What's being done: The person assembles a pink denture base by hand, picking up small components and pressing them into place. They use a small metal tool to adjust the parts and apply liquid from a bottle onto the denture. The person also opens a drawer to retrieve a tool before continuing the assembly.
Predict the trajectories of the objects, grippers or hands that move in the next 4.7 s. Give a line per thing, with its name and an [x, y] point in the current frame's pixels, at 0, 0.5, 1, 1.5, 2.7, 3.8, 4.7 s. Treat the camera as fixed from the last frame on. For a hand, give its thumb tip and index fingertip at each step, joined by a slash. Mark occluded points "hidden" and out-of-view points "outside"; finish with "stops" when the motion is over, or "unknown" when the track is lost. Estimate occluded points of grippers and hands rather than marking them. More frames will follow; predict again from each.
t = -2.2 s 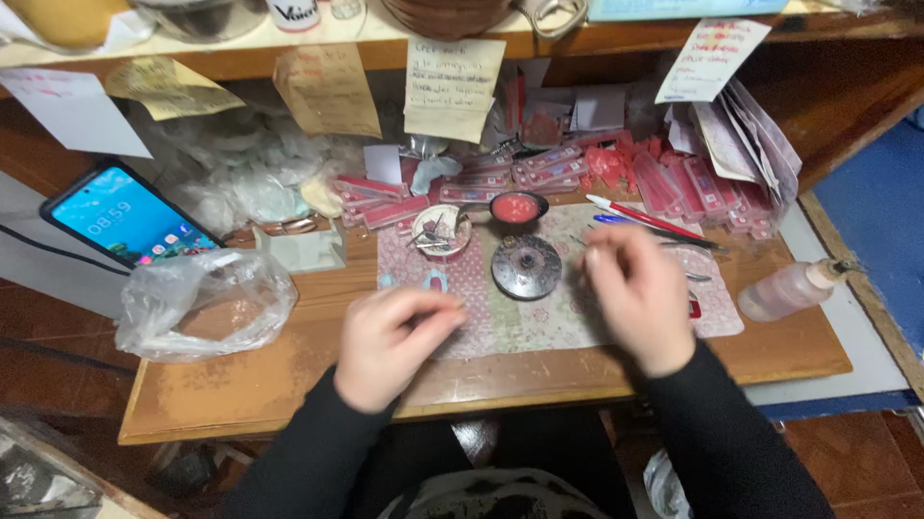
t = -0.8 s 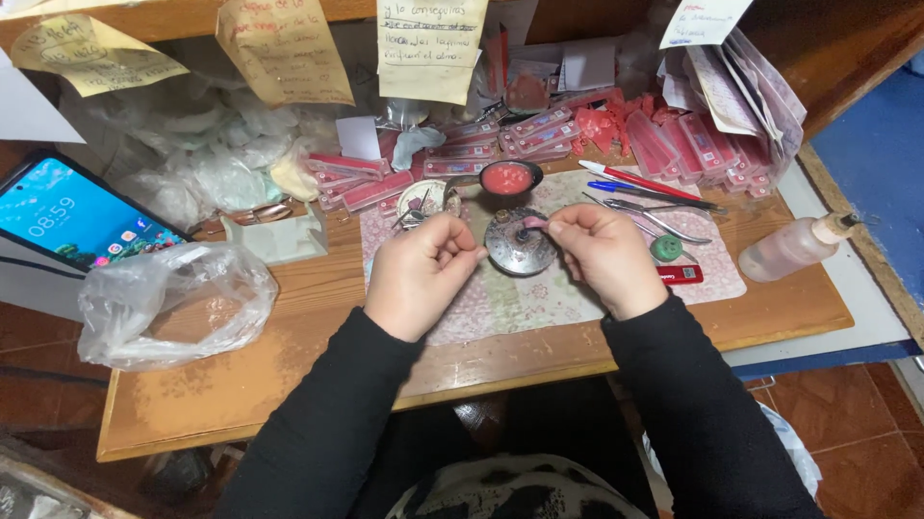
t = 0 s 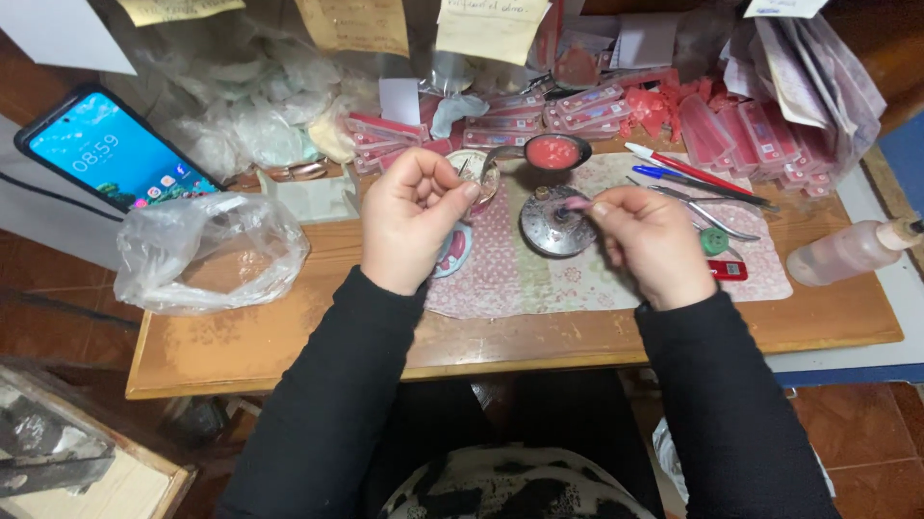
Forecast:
small pink wax strip: [576, 205] [570, 207] [568, 204] [540, 260] [546, 238] [563, 211] [579, 204]
left hand: [473, 192]/[452, 185] [470, 187]/[449, 181] [478, 193]/[458, 185] [524, 239]/[523, 253] [534, 245]/[524, 246] [508, 219]/[502, 227] [511, 222]/[503, 226]
right hand: [597, 208]/[587, 215] [587, 210]/[579, 218] [587, 208]/[579, 214] [560, 278]/[560, 260] [566, 240]/[566, 242] [581, 218]/[581, 224] [596, 208]/[597, 217]

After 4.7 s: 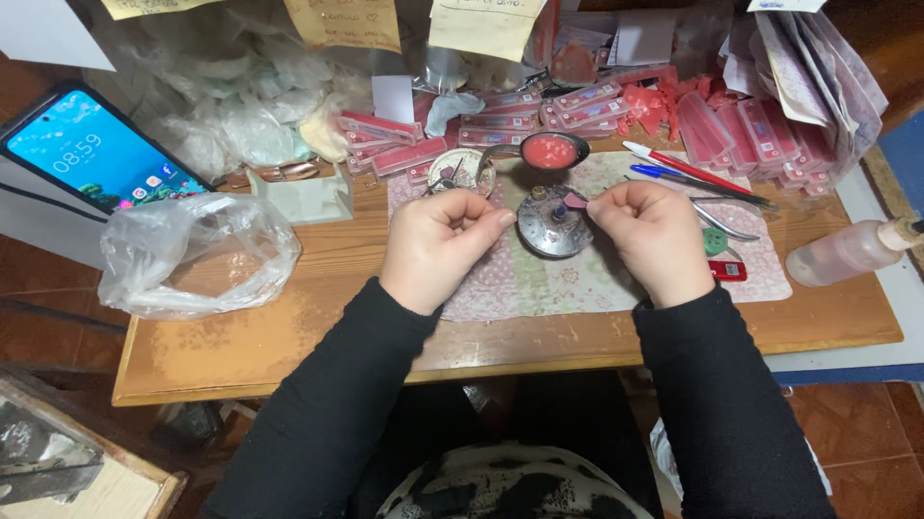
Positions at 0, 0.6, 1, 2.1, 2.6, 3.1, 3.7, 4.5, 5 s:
small pink wax strip: [575, 202] [544, 248] [542, 253] [476, 243] [411, 350] [394, 343] [406, 346] [393, 344] [392, 344]
metal scalpel: [654, 223] [654, 223] [654, 223] [638, 209] [626, 198] [560, 260] [461, 354] [438, 380] [440, 377]
left hand: [506, 220]/[499, 224] [533, 266]/[528, 232] [532, 263]/[526, 247] [470, 246]/[461, 237] [406, 355]/[390, 355] [376, 354]/[363, 354] [403, 403]/[396, 350] [393, 403]/[391, 354] [388, 395]/[390, 357]
right hand: [592, 206]/[593, 215] [564, 253]/[575, 252] [546, 263]/[554, 250] [657, 226]/[657, 224] [650, 215]/[652, 218] unknown

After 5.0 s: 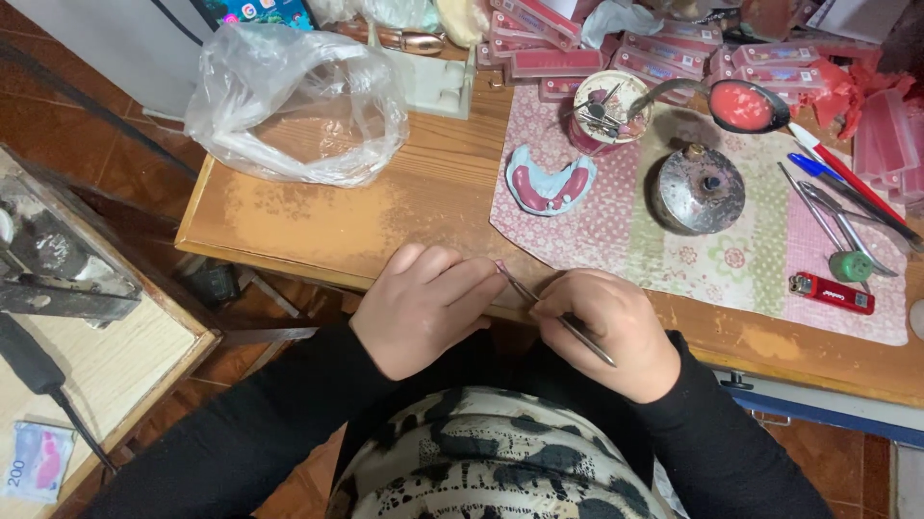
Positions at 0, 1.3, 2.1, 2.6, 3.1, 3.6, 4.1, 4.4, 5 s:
small pink wax strip: [500, 267] [502, 269] [551, 258] [581, 250] [637, 231] [660, 268] [634, 259] [631, 267] [623, 276]
metal scalpel: [560, 319] [577, 319] [856, 322] [783, 236] [783, 252] stops
red lighter: [832, 293] [832, 293] [859, 315] [871, 325] [840, 298] stops
left hand: [481, 317]/[502, 281] [481, 329]/[506, 281] [508, 336]/[522, 281] [572, 263]/[578, 245] [629, 231]/[639, 206] [652, 276]/[685, 261] [636, 256]/[630, 247] [633, 264]/[624, 255] [625, 265]/[620, 257]
right hand: [543, 324]/[547, 312] [566, 326]/[570, 321] [833, 355]/[861, 277] [787, 265]/[790, 259] [661, 250]/[682, 230] [664, 254]/[645, 263] [645, 261]/[645, 254] [640, 263]/[646, 262] [639, 266]/[632, 267]

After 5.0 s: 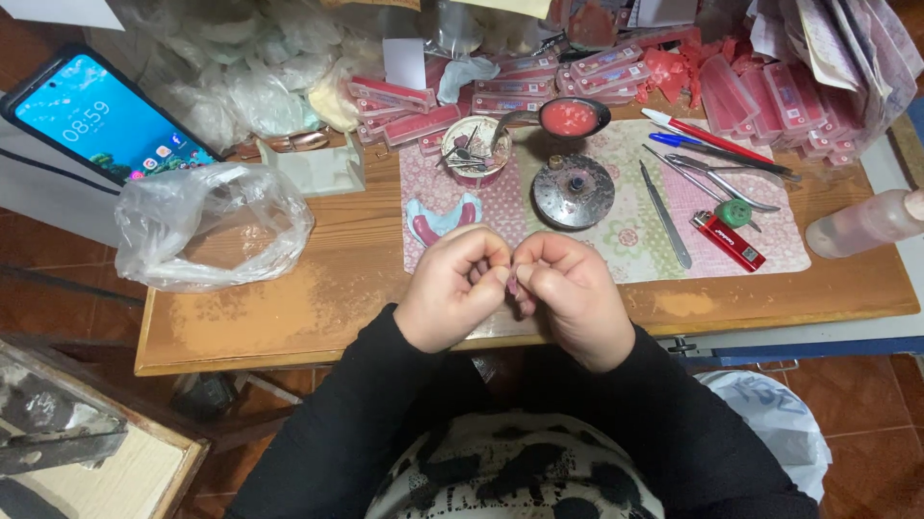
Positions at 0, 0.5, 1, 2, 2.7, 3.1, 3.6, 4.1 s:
small pink wax strip: [514, 285] [511, 273] [510, 268] [462, 264] [510, 341] [516, 323] [504, 290] [500, 294]
left hand: [506, 277]/[501, 272] [505, 269]/[497, 267] [504, 268]/[492, 267] [456, 265]/[457, 275] [498, 340]/[500, 333] [505, 333]/[500, 320] [490, 296]/[489, 289] [502, 308]/[495, 291]
right hand: [524, 273]/[518, 275] [528, 261]/[516, 262] [515, 263]/[514, 265] [865, 442]/[860, 439] [521, 356]/[523, 335] [524, 327]/[532, 319] [524, 294]/[513, 287] [519, 294]/[517, 292]

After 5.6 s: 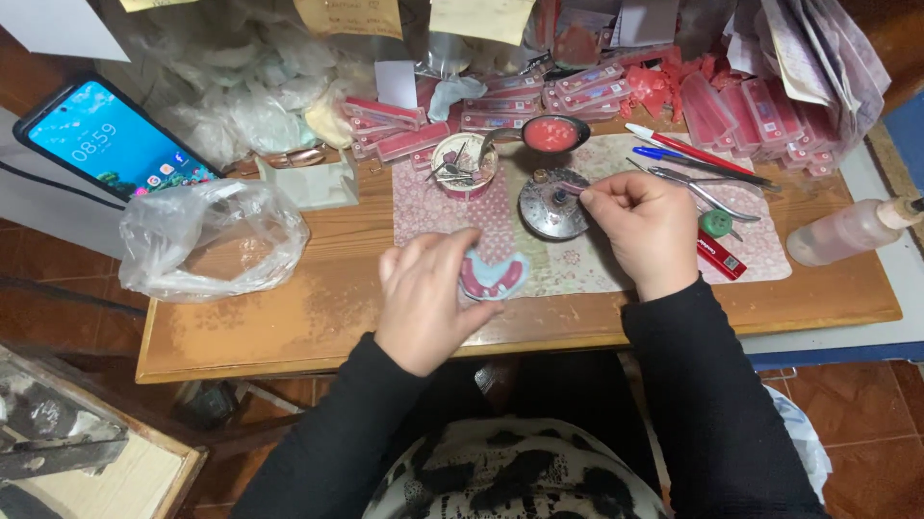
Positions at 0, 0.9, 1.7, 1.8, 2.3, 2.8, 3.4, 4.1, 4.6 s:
small pink wax strip: [572, 189] [549, 196] [551, 240] [549, 243] [548, 256] hidden hidden hidden [522, 257]
left hand: [495, 307]/[468, 229] [541, 206]/[529, 203] [539, 250]/[527, 243] [540, 252]/[533, 239] [542, 258]/[533, 254] [550, 280]/[546, 270] [531, 267]/[525, 257] [540, 293]/[542, 281] [515, 263]/[511, 251]
right hand: [588, 195]/[592, 197] [597, 201]/[598, 190] [563, 241]/[566, 235] [559, 243]/[564, 239] [555, 257]/[558, 253] [556, 269]/[552, 271] [789, 392]/[782, 393] [595, 337]/[595, 313] [532, 258]/[538, 255]

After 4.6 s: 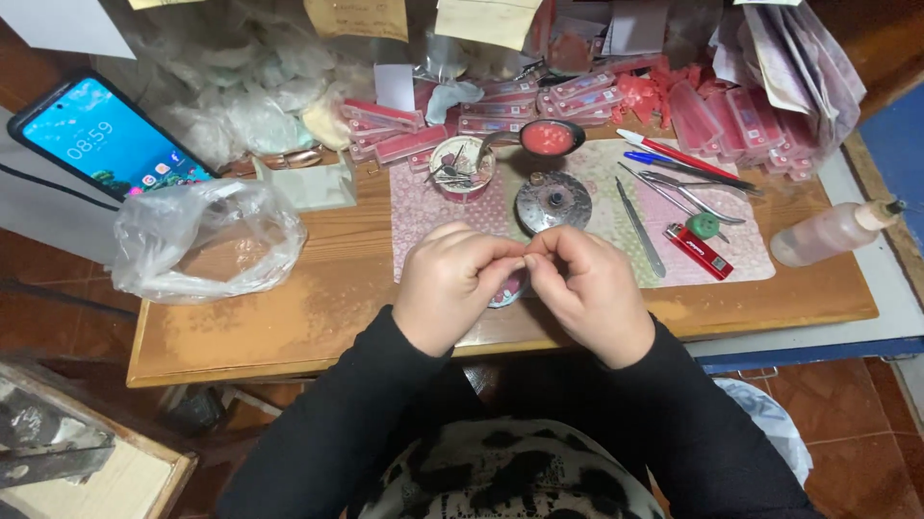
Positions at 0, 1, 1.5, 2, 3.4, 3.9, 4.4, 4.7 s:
small pink wax strip: [524, 258] [566, 188] [513, 284] [498, 309] [509, 311] stops
left hand: [517, 263]/[513, 252] [473, 253]/[465, 236] [494, 315]/[496, 254] [494, 318]/[489, 295] [497, 321]/[495, 303] [498, 321]/[496, 304] [500, 320]/[497, 301] [495, 326]/[499, 300]
right hand: [534, 259]/[539, 256] [588, 189]/[591, 194] [528, 277]/[532, 270] [525, 320]/[521, 304] [532, 317]/[521, 305] [527, 317]/[520, 304] stops

